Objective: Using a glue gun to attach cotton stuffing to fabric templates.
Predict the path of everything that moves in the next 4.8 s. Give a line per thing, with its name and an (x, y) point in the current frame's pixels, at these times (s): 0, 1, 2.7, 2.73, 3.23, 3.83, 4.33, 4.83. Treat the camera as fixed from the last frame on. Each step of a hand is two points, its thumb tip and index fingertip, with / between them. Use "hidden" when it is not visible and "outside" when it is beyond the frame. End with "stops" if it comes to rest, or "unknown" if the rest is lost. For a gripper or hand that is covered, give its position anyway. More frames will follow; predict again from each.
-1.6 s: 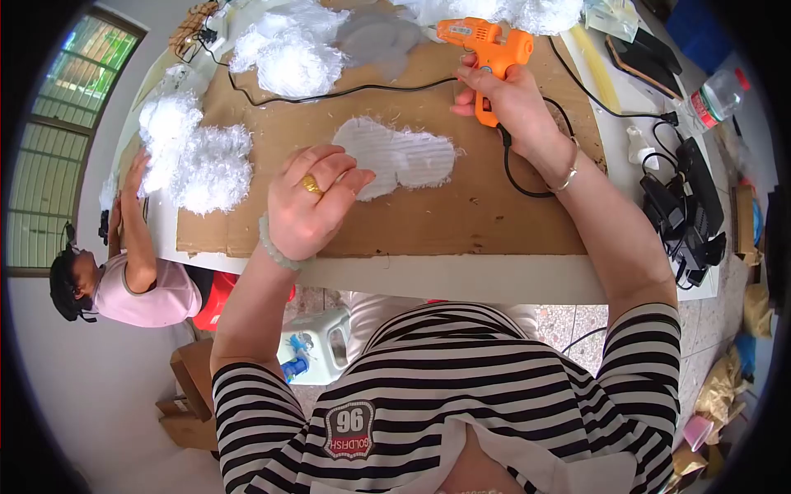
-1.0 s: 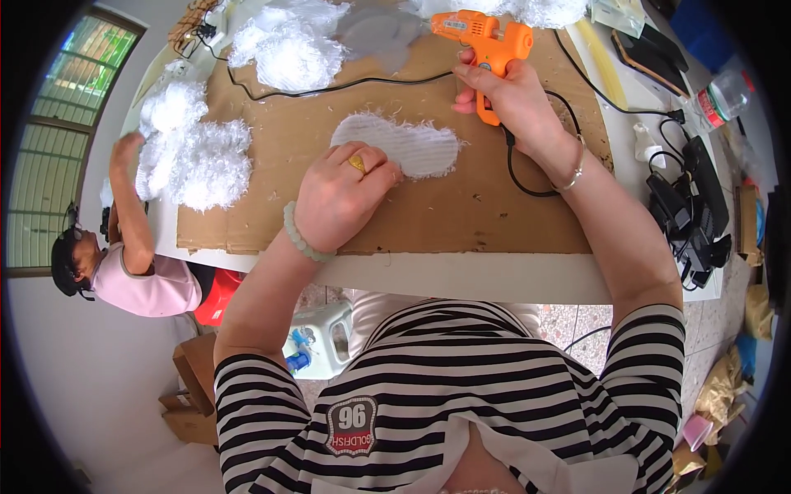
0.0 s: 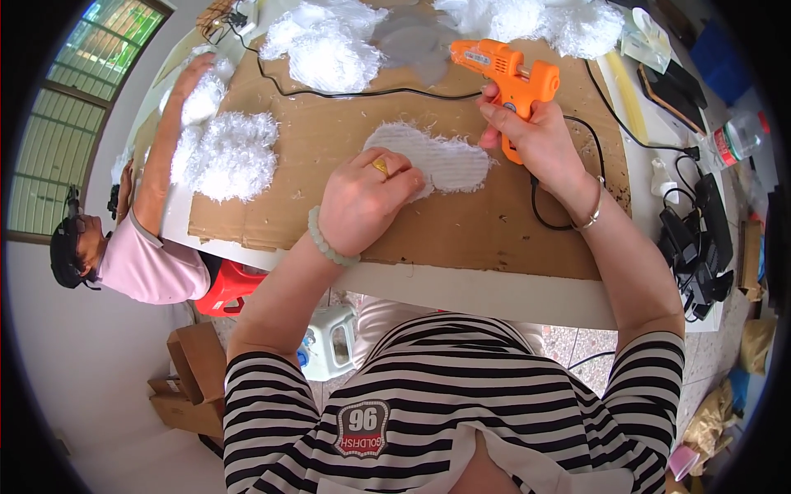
orange hot glue gun: (510, 79) (491, 84) (481, 104) (477, 101) (481, 107) (473, 107) (504, 84) (555, 168)
left hand: (409, 188)/(413, 180) (405, 189)/(414, 176) (413, 208)/(410, 189) (414, 207)/(412, 189) (422, 208)/(418, 185) (447, 204)/(439, 182) (453, 220)/(439, 198) (450, 219)/(432, 207)
right hand: (490, 106)/(486, 97) (469, 121)/(459, 105) (469, 138)/(460, 122) (470, 138)/(461, 121) (470, 138)/(463, 121) (460, 145)/(455, 129) (485, 131)/(474, 105) (548, 223)/(540, 181)

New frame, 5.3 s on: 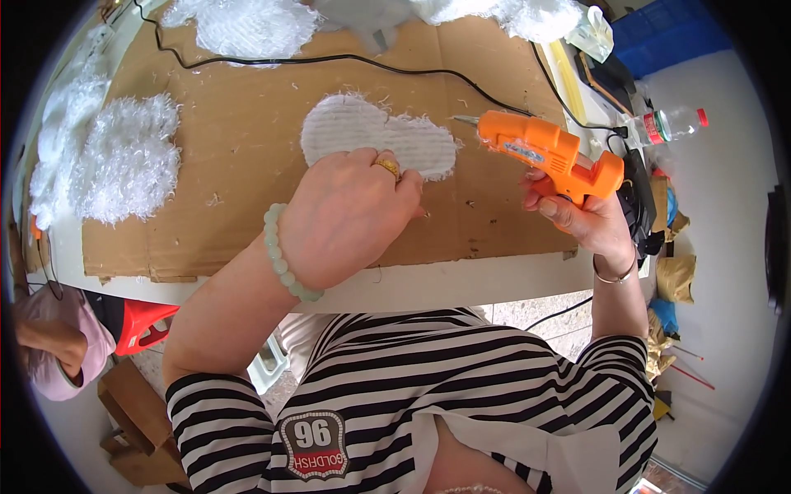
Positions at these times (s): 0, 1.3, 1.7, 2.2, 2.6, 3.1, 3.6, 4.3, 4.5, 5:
orange hot glue gun: (552, 156) (477, 135) (470, 133) (460, 129) (444, 116) (422, 100) (416, 103) (411, 106) (411, 116) (426, 102)
right hand: (542, 208)/(535, 171) (484, 184)/(474, 162) (477, 179)/(472, 160) (467, 169)/(468, 151) (454, 160)/(452, 136) (433, 142)/(434, 122) (428, 146)/(428, 123) (431, 152)/(421, 131) (430, 158)/(425, 138) (440, 146)/(444, 130)

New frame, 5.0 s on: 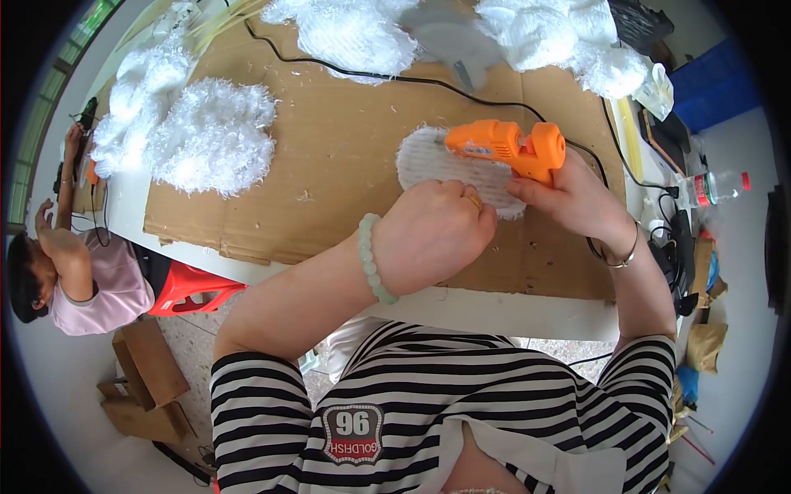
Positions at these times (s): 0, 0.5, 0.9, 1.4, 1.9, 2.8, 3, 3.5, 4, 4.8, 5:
orange hot glue gun: (508, 146) (497, 147) (547, 151) (515, 149) (543, 164) (556, 173) (546, 170) (568, 174) (586, 186) (578, 187) (578, 188)
left hand: (468, 242)/(466, 218) (470, 243)/(467, 219) (466, 237)/(465, 218) (464, 231)/(464, 223) (467, 235)/(463, 217) (467, 227)/(464, 222) (476, 233)/(470, 219) (474, 231)/(468, 222) (466, 228)/(466, 220) (478, 234)/(476, 205) (481, 240)/(479, 202)
right hand: (515, 188)/(519, 174) (507, 190)/(507, 170) (551, 196)/(557, 186) (522, 191)/(529, 178) (557, 208)/(555, 192) (564, 214)/(566, 192) (554, 214)/(558, 190) (566, 219)/(574, 187) (586, 228)/(595, 215) (580, 224)/(587, 202) (580, 227)/(587, 208)

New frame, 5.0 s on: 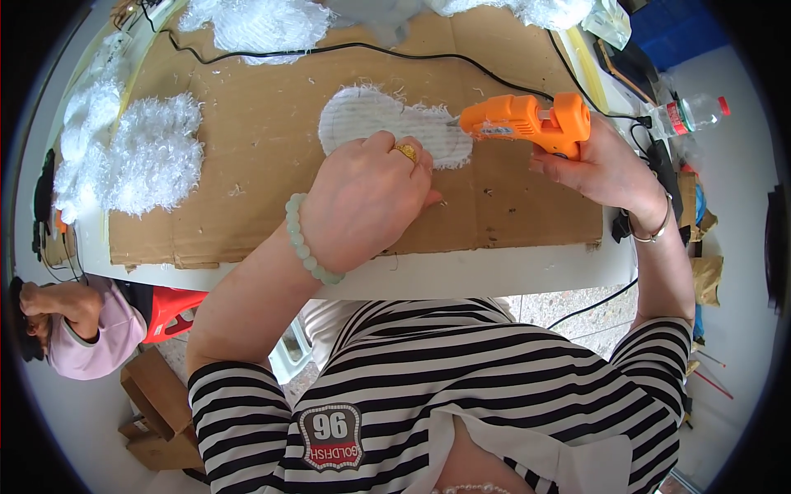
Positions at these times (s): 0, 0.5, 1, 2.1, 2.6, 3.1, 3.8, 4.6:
orange hot glue gun: (529, 122) (524, 123) (518, 120) (494, 20) (455, 25) (432, 30) (423, 35) (474, 10)
left hand: (427, 198)/(417, 157) (413, 198)/(413, 165) (422, 196)/(411, 165) (510, 145)/(507, 110) (490, 126)/(489, 97) (473, 129)/(476, 77) (471, 127)/(464, 73) (490, 123)/(485, 69)
right hand: (539, 165)/(544, 143) (535, 162)/(542, 137) (532, 158)/(538, 137) (489, 79)/(491, 58) (584, 75)/(595, 75) (591, 76)/(584, 71) (593, 64)/(586, 63) (725, 115)/(724, 114)

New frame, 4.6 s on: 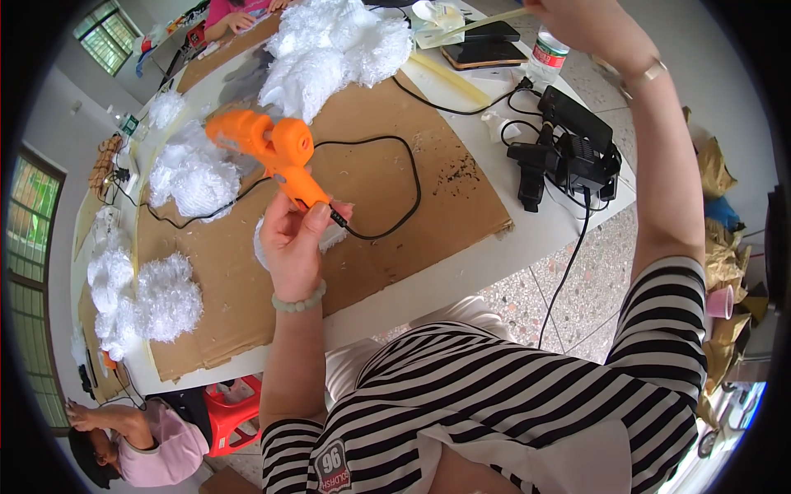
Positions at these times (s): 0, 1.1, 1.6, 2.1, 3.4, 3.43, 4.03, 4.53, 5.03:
orange hot glue gun: (272, 148) (271, 153) (276, 148) (300, 145) (362, 123) (362, 126) (358, 182) (339, 198) (348, 193)
long translucent glue stick: (488, 21) (389, 118) (377, 148) (394, 158) (526, 194) (524, 195) (510, 111) (474, 122) (478, 113)
left hand: (321, 208)/(307, 173) (315, 206)/(314, 186) (320, 205)/(311, 177) (341, 210)/(324, 185) (396, 213)/(386, 184) (402, 216)/(392, 186) (342, 300)/(327, 265) (344, 294)/(326, 263) (346, 292)/(327, 263)
right hand: (533, 11)/(537, 11) (435, 143)/(433, 137) (426, 163)/(418, 147) (423, 169)/(419, 178) (343, 183)/(326, 155) (342, 179)/(327, 155) (372, 220)/(363, 204) (350, 228)/(353, 218) (360, 224)/(364, 208)

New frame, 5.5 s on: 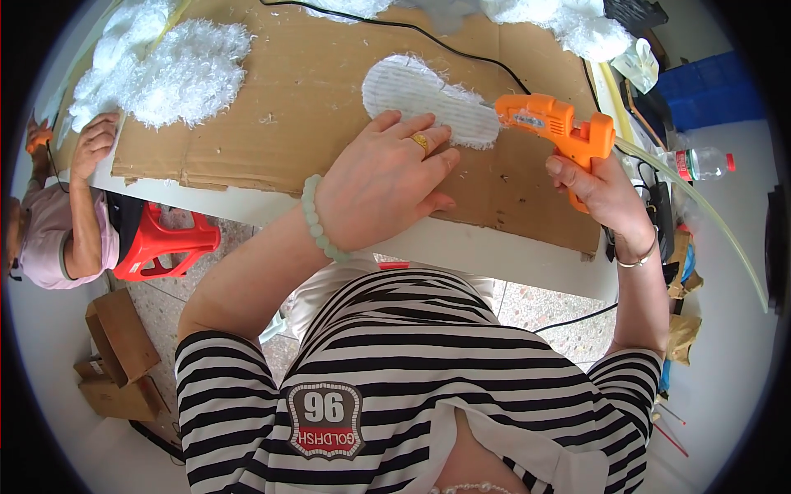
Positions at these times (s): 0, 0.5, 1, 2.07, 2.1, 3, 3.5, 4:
orange hot glue gun: (560, 130) (549, 130) (552, 133) (541, 93) (539, 92) (536, 91) (533, 91) (527, 91)
white fluffy fabric cutout: (429, 101) (429, 101) (429, 101) (449, 100) (450, 99) (431, 112) (439, 113) (430, 105)
long translucent glue stick: (702, 203) (701, 211) (701, 212) (641, 217) (637, 219) (628, 212) stops
left hand: (440, 200)/(451, 154) (440, 198)/(450, 154) (442, 201)/(450, 153) (445, 190)/(452, 155) (447, 187)/(454, 154) (410, 83)/(410, 80) (422, 101)/(435, 82) (356, 90)/(358, 73)
right hand: (550, 163)/(554, 158) (539, 164)/(543, 152) (542, 168)/(548, 156) (528, 95)/(499, 100) (523, 95)/(495, 100) (516, 97)/(490, 101) (515, 99)/(488, 101) (504, 97)/(485, 105)

